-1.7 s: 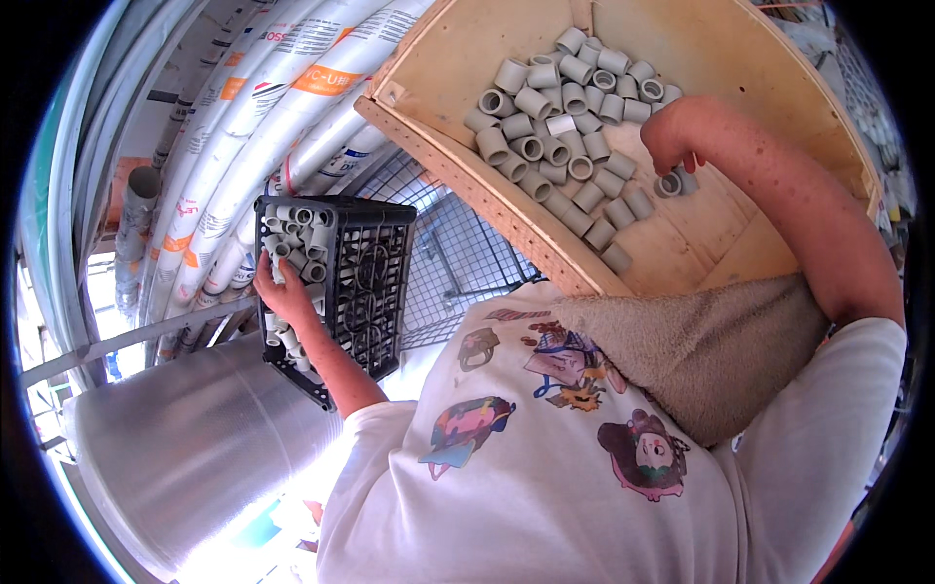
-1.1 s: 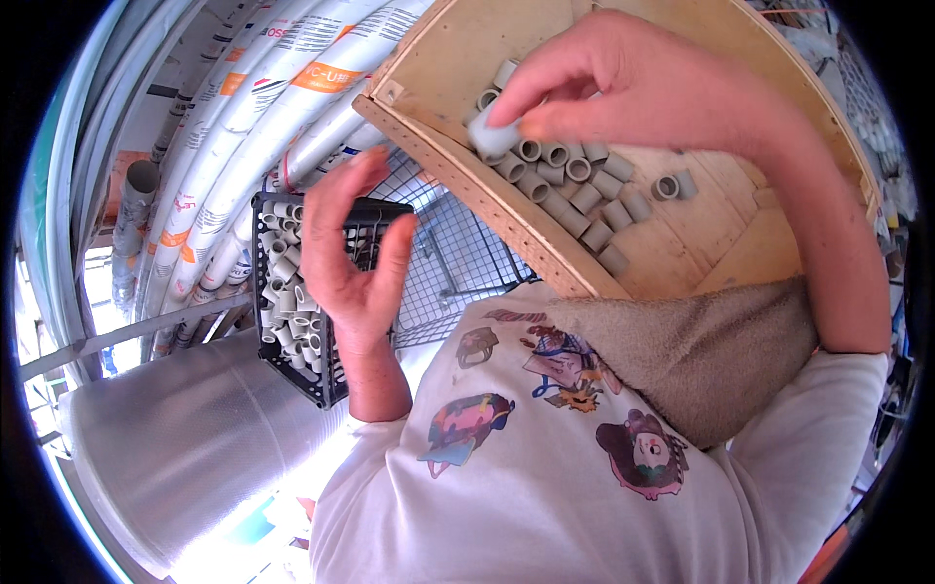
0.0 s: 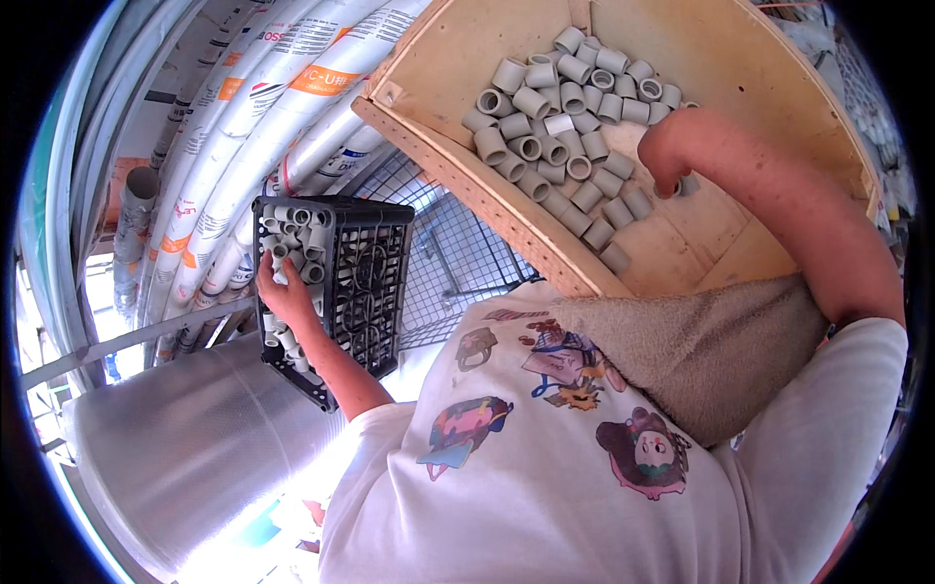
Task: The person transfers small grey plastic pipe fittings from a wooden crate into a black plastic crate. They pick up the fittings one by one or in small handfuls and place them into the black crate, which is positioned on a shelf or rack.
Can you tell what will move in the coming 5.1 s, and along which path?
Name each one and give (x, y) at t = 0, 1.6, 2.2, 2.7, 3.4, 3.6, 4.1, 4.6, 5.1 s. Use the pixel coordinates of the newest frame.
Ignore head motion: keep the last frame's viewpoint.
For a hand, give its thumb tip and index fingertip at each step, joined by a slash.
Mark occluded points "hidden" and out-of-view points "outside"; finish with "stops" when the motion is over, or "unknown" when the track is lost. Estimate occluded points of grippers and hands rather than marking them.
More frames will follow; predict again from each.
grey plastic pipe coupling: (668, 188) (325, 212) (276, 281) hidden hidden hidden hidden hidden hidden
grey plastic pipe coupling: (619, 165) (619, 165) (619, 165) (630, 168) (450, 197) (432, 213) (278, 264) (273, 273) hidden
grey plastic pipe coupling: (606, 182) (606, 182) (606, 182) (606, 182) (606, 182) (606, 182) (606, 182) (614, 187) (528, 118)
left hand: (284, 259)/(267, 249) (340, 210)/(310, 176) (280, 270)/(264, 261) (293, 228)/(277, 212) (471, 226)/(425, 157) (444, 225)/(401, 167) (287, 256)/(268, 246) (279, 260)/(258, 252) (308, 213)/(279, 188)
right hand: (671, 200)/(679, 178) (517, 132)/(499, 133) (635, 157)/(616, 152) (644, 165)/(636, 151) (495, 206)/(492, 183) (492, 194)/(486, 174) (616, 167)/(602, 159) (631, 183)/(620, 171) (565, 122)/(566, 105)

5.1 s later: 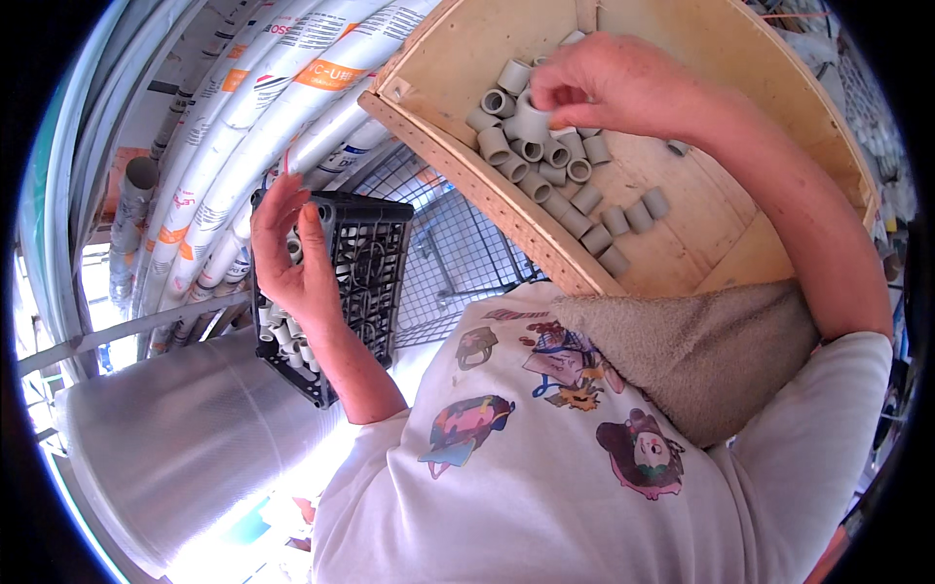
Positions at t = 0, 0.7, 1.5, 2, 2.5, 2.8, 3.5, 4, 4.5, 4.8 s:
grey plastic pipe coupling: (533, 118) (367, 194) (271, 276) hidden hidden hidden hidden hidden hidden hidden
grey plastic pipe coupling: (596, 149) (596, 153) (597, 157) (562, 147) (481, 128) (425, 184) (268, 279) hidden hidden hidden
grey plastic pipe coupling: (579, 171) (579, 171) (579, 171) (579, 171) (579, 171) (578, 171) (577, 172) (527, 169) (416, 171) (378, 190)
left hand: (311, 205)/(282, 179) (390, 198)/(355, 156) (278, 267)/(263, 258) (288, 228)/(271, 216) (425, 202)/(376, 147) (455, 199)/(414, 143) (273, 286)/(255, 276) (277, 249)/(250, 241) (445, 210)/(386, 137) (404, 192)/(367, 148)
right hand: (569, 124)/(570, 107) (505, 143)/(493, 125) (613, 158)/(594, 153) (632, 182)/(628, 185) (522, 138)/(494, 131) (497, 212)/(457, 196) (598, 189)/(588, 182) (597, 155)/(602, 154) (498, 204)/(478, 192) (498, 181)/(474, 170)

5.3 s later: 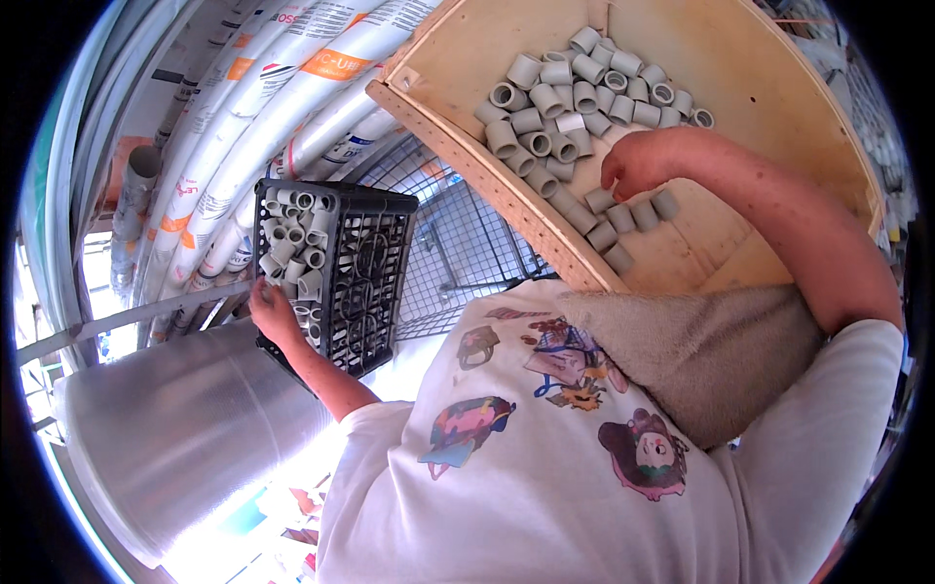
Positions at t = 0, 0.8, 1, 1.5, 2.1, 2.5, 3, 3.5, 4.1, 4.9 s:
grey plastic pipe coupling: (599, 200) (552, 129) (462, 109) (400, 202) (280, 255) hidden hidden hidden hidden hidden
grey plastic pipe coupling: (665, 204) (665, 204) (665, 204) (665, 204) (665, 204) (671, 212) (650, 180) (480, 160) (297, 214) (272, 258)
left hand: (269, 284)/(257, 276) (316, 216)/(289, 192) (389, 204)/(340, 156) (429, 203)/(397, 154) (289, 250)/(275, 235) (290, 251)/(277, 231) (277, 264)/(248, 266) (407, 217)/(350, 151) (310, 202)/(286, 182) (279, 251)/(253, 243)
right hand: (621, 202)/(612, 186) (577, 144)/(574, 138) (531, 135)/(515, 126) (507, 203)/(483, 195) (655, 201)/(660, 191) (666, 216)/(672, 202) (647, 175)/(641, 171) (507, 147)/(466, 131) (590, 140)/(586, 133) (649, 223)/(647, 220)

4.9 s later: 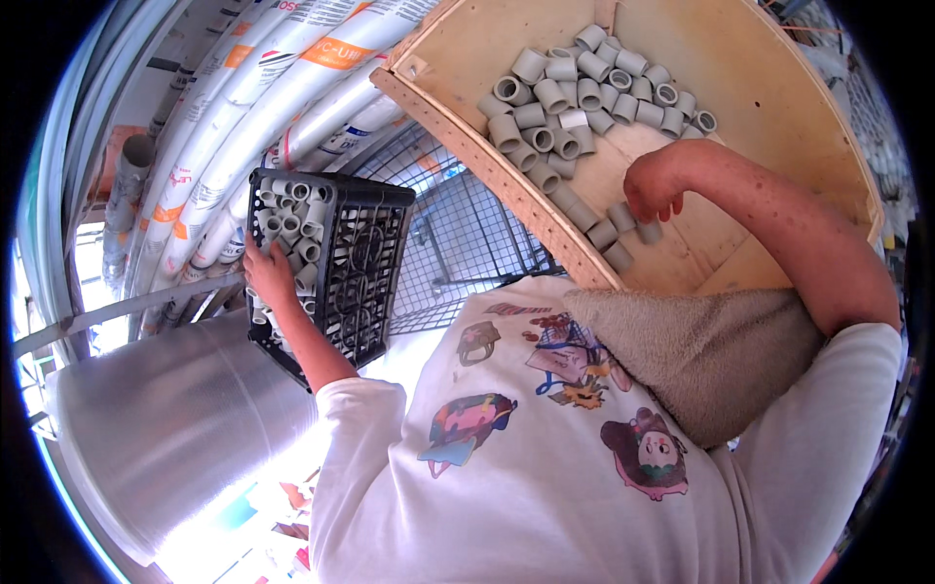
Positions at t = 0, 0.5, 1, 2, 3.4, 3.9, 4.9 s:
grey plastic pipe coupling: (649, 228) (654, 215) (481, 122) (264, 243) hidden hidden hidden
grey plastic pipe coupling: (622, 218) (622, 218) (622, 218) (620, 219) (425, 189) (255, 237) hidden
left hand: (273, 243)/(246, 234) (273, 236)/(240, 238) (392, 192)/(328, 125) (270, 239)/(254, 228) (462, 182)/(430, 122) (263, 228)/(246, 219) (270, 232)/(253, 217)
right hand: (649, 223)/(647, 219) (650, 216)/(653, 210) (534, 151)/(518, 134) (631, 225)/(637, 216) (527, 203)/(486, 186) (569, 98)/(547, 82) (581, 97)/(565, 79)

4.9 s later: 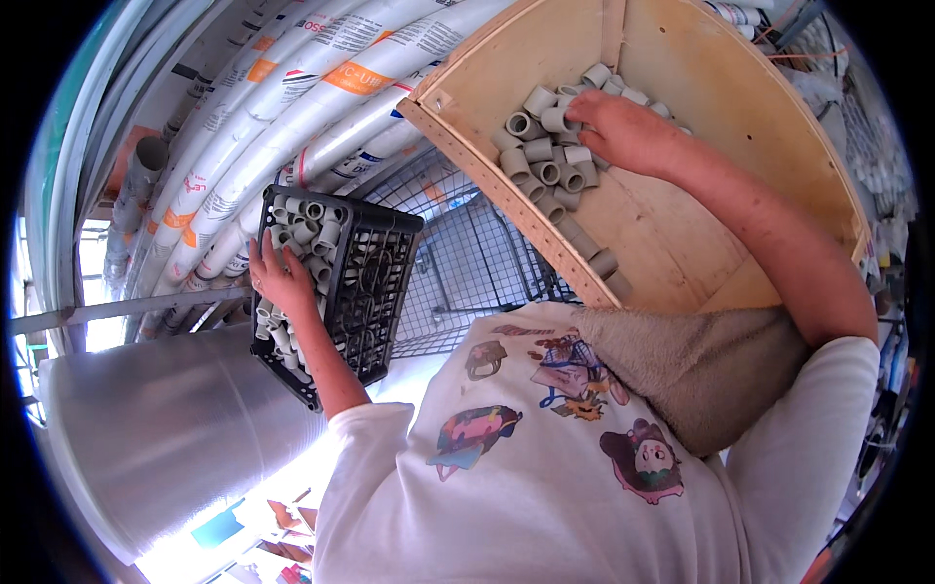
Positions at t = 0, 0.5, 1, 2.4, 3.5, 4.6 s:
grey plastic pipe coupling: (570, 111) (458, 161) (344, 193) hidden hidden hidden
grey plastic pipe coupling: hidden hidden hidden (478, 167) (269, 266) (267, 263)
grey plastic pipe coupling: hidden hidden hidden hidden (635, 99) (616, 89)
left hand: (282, 246)/(266, 230) (455, 209)/(410, 136) (365, 192)/(336, 163) (464, 207)/(419, 138) (280, 259)/(256, 256) (273, 269)/(259, 260)
right hand: (588, 134)/(575, 115) (534, 176)/(502, 148) (557, 141)/(527, 118) (539, 164)/(516, 156) (654, 105)/(643, 91) (624, 95)/(624, 99)

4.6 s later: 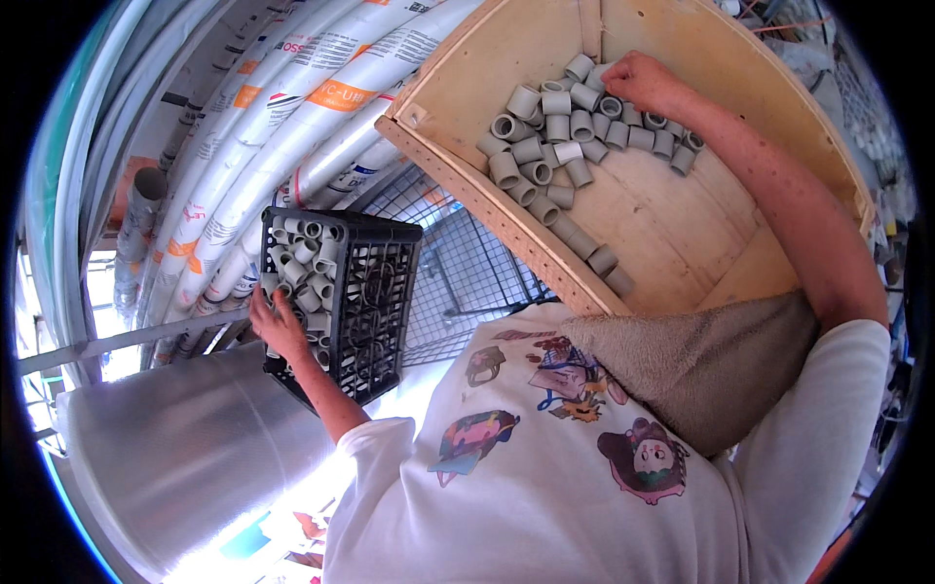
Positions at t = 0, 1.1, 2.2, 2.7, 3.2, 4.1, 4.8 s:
grey plastic pipe coupling: (599, 79) (561, 24) (417, 256) (299, 352) (286, 346) hidden hidden
left hand: (278, 291)/(263, 284) (309, 357)/(286, 355) (428, 276)/(407, 231) (303, 344)/(289, 336) (288, 339)/(271, 335) (330, 281)/(311, 266) (366, 253)/(342, 229)
right hand: (607, 85)/(608, 89) (578, 30)/(570, 33) (521, 282)/(484, 257) (510, 269)/(503, 248) (632, 102)/(638, 94) (696, 150)/(703, 146) (630, 89)/(629, 81)

